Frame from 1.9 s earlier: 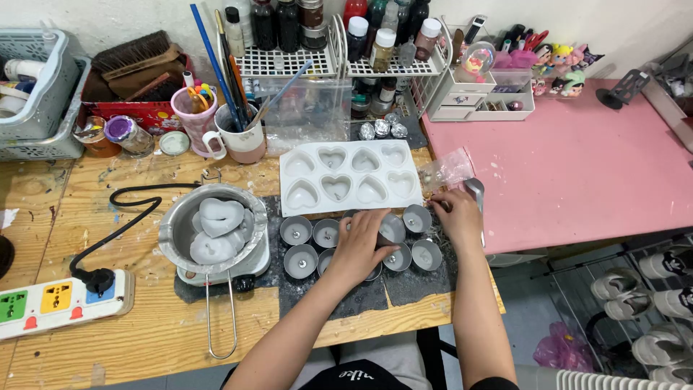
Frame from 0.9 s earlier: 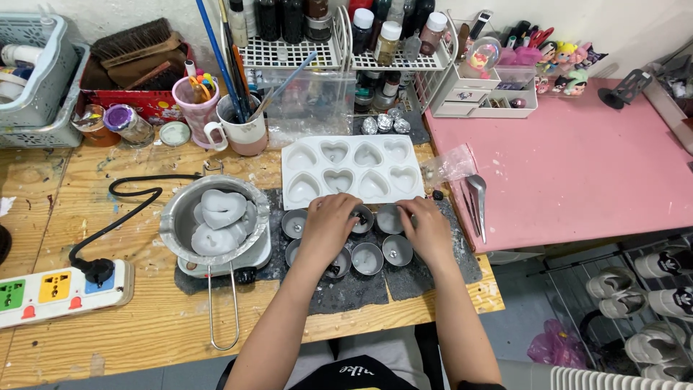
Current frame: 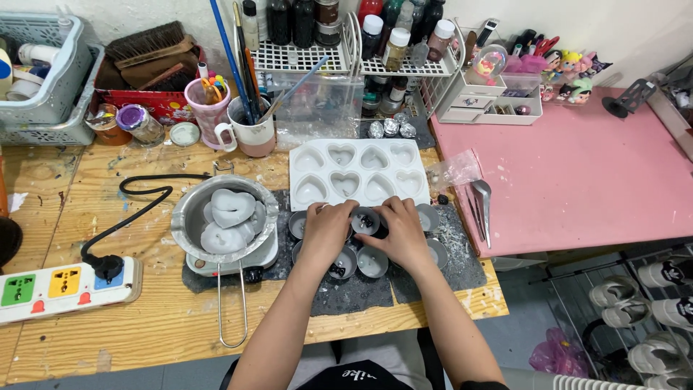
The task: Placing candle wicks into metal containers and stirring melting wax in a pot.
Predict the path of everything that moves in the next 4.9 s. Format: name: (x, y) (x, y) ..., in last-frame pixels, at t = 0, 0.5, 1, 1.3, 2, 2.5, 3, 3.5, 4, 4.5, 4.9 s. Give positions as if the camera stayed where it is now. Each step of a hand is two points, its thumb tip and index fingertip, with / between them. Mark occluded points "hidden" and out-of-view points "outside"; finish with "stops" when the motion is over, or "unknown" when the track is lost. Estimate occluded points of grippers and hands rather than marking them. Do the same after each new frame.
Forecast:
round metal candle cup: (371, 262) (371, 262) (371, 262) (371, 262) (388, 224) (375, 216) (373, 217) (377, 215) (377, 214) (377, 244) (371, 252)
left hand: (346, 222)/(355, 205) (347, 223)/(351, 204) (360, 243)/(351, 204) (360, 244)/(352, 203) (363, 200)/(381, 211) (355, 200)/(376, 209) (351, 201)/(367, 205) (369, 206)/(371, 203) (396, 230)/(375, 185) (379, 268)/(390, 223) (375, 232)/(367, 213)
right hand: (360, 240)/(375, 211) (362, 236)/(374, 210) (367, 245)/(379, 229) (370, 282)/(376, 274) (378, 246)/(384, 239) (365, 238)/(367, 229) (372, 241)/(375, 218) (386, 230)/(391, 217) (456, 206)/(462, 199) (456, 202)/(459, 199) (445, 194)/(448, 191)

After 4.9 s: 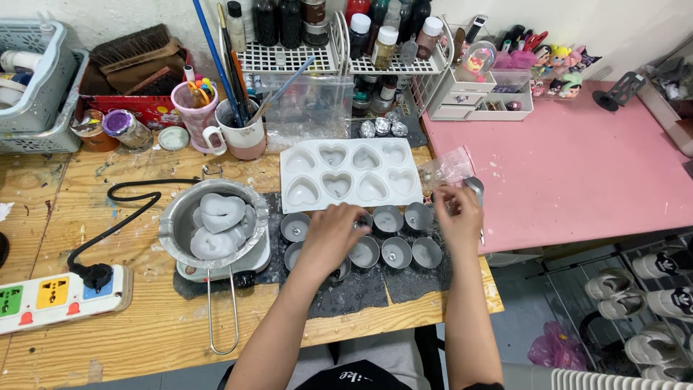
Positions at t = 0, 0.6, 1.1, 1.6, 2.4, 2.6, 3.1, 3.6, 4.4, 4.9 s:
round metal candle cup: (362, 221) (362, 221) (352, 217) (353, 216) (369, 209) (367, 213) (370, 221) (361, 214) (365, 227) (371, 233)
left hand: (368, 234)/(359, 215) (343, 240)/(335, 214) (346, 239)/(335, 222) (345, 239)/(332, 223) (344, 201)/(359, 194) (349, 202)/(363, 202) (358, 210)/(365, 210) (340, 198)/(362, 205) (343, 204)/(369, 212) (357, 209)/(371, 225)
right hand: (437, 194)/(440, 191) (349, 235)/(353, 232) (353, 228)/(357, 226) (358, 216)/(364, 216) (364, 236)/(366, 223) (376, 218)/(380, 204) (375, 229)/(379, 219) (414, 203)/(423, 197) (433, 199)/(442, 192) (371, 222)/(374, 214)

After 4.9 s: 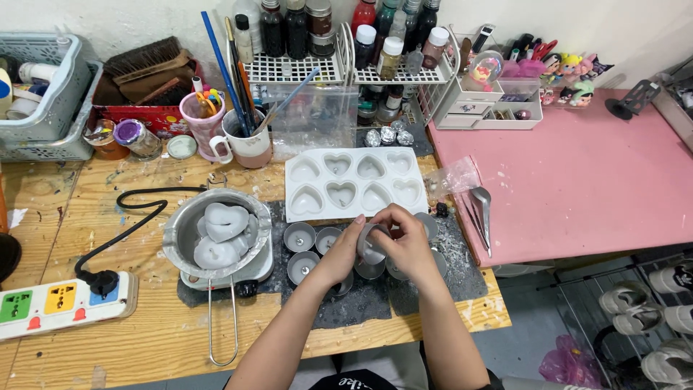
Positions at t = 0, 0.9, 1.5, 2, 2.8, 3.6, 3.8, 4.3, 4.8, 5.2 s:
round metal candle cup: (372, 243) (371, 237) (367, 218) (366, 227) stops
round metal candle cup: (341, 282) (341, 282) (341, 282) (341, 282) (341, 282) (341, 282) (335, 276) (343, 270) (375, 246) (363, 232)
left hand: (359, 218)/(373, 234) (359, 217)/(368, 236) (368, 220)/(363, 203) (371, 250)/(360, 208) (368, 241)/(362, 212) (314, 284)/(314, 259) (315, 287)/(315, 262) (321, 283)/(323, 256) (358, 229)/(372, 228) (360, 225)/(362, 222)
right hand: (372, 232)/(375, 224) (373, 237)/(377, 228) (454, 209)/(464, 197) (456, 220)/(461, 210) (389, 272)/(396, 253) (346, 309)/(348, 281) (339, 299)/(341, 289) (347, 296)/(347, 289) (375, 271)/(380, 258) (364, 253)/(367, 240)

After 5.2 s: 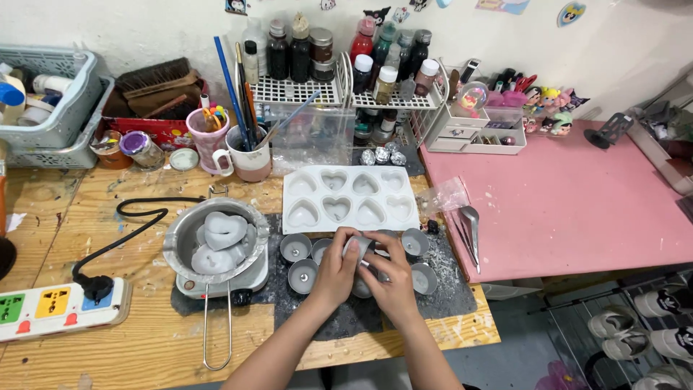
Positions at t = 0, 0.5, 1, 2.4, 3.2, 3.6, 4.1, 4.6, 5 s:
round metal candle cup: (358, 248) (360, 250) (361, 253) (371, 261) (329, 282) stops
left hand: (356, 241)/(358, 239) (353, 240)/(358, 239) (351, 242)/(359, 244) (349, 246)/(368, 246) (301, 305)/(301, 275) (307, 306)/(305, 273) (348, 310)/(335, 273) (390, 248)/(393, 226) (387, 257)/(389, 239)
right hand: (360, 269)/(362, 257) (357, 265)/(359, 250) (358, 263)/(363, 250) (363, 283)/(378, 242) (325, 308)/(326, 299) (330, 313)/(331, 291) (366, 296)/(374, 265) (454, 202)/(474, 189) (442, 202)/(461, 196)

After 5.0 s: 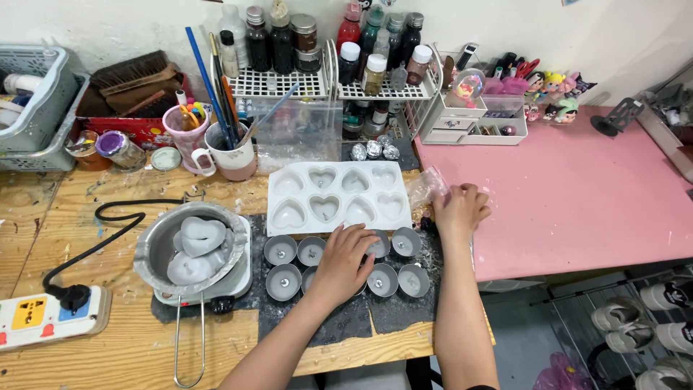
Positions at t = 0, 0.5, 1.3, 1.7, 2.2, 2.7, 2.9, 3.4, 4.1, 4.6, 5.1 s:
small clear zip bag: (428, 186) (444, 183) (342, 231) (350, 242) (352, 228) (350, 239) (355, 242) stops
left hand: (373, 258)/(375, 239) (373, 254)/(374, 238) (341, 228)/(342, 229) (356, 248)/(350, 251) (353, 243)/(342, 251) (372, 260)/(351, 212) (374, 259)/(355, 219) (368, 250)/(353, 219) stops
right hand: (434, 195)/(453, 189) (454, 188)/(457, 190) (348, 245)/(352, 229) (352, 263)/(345, 257) (370, 226)/(371, 234) (364, 240)/(368, 245) (370, 236)/(377, 243) (422, 200)/(427, 180) (390, 229)/(398, 218) (430, 203)/(434, 196) (418, 227)/(420, 222)

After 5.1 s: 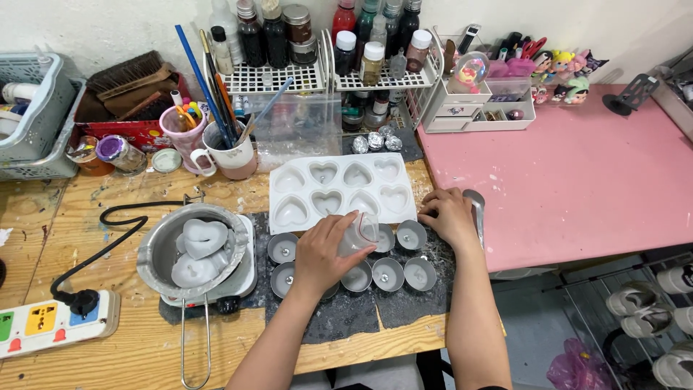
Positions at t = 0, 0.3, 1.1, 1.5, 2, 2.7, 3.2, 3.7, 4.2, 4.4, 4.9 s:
small black lump: (428, 212) (428, 212) (428, 212) hidden hidden (431, 213) (429, 195) hidden hidden hidden hidden
right hand: (420, 219)/(422, 215) (412, 202)/(415, 195) (427, 223)/(428, 209) (426, 208)/(429, 201) (412, 202)/(409, 200) (428, 218)/(432, 208) (428, 199)/(431, 194) (398, 216)/(395, 210) (428, 211)/(426, 199) (426, 210)/(428, 202) (382, 230)/(382, 223)

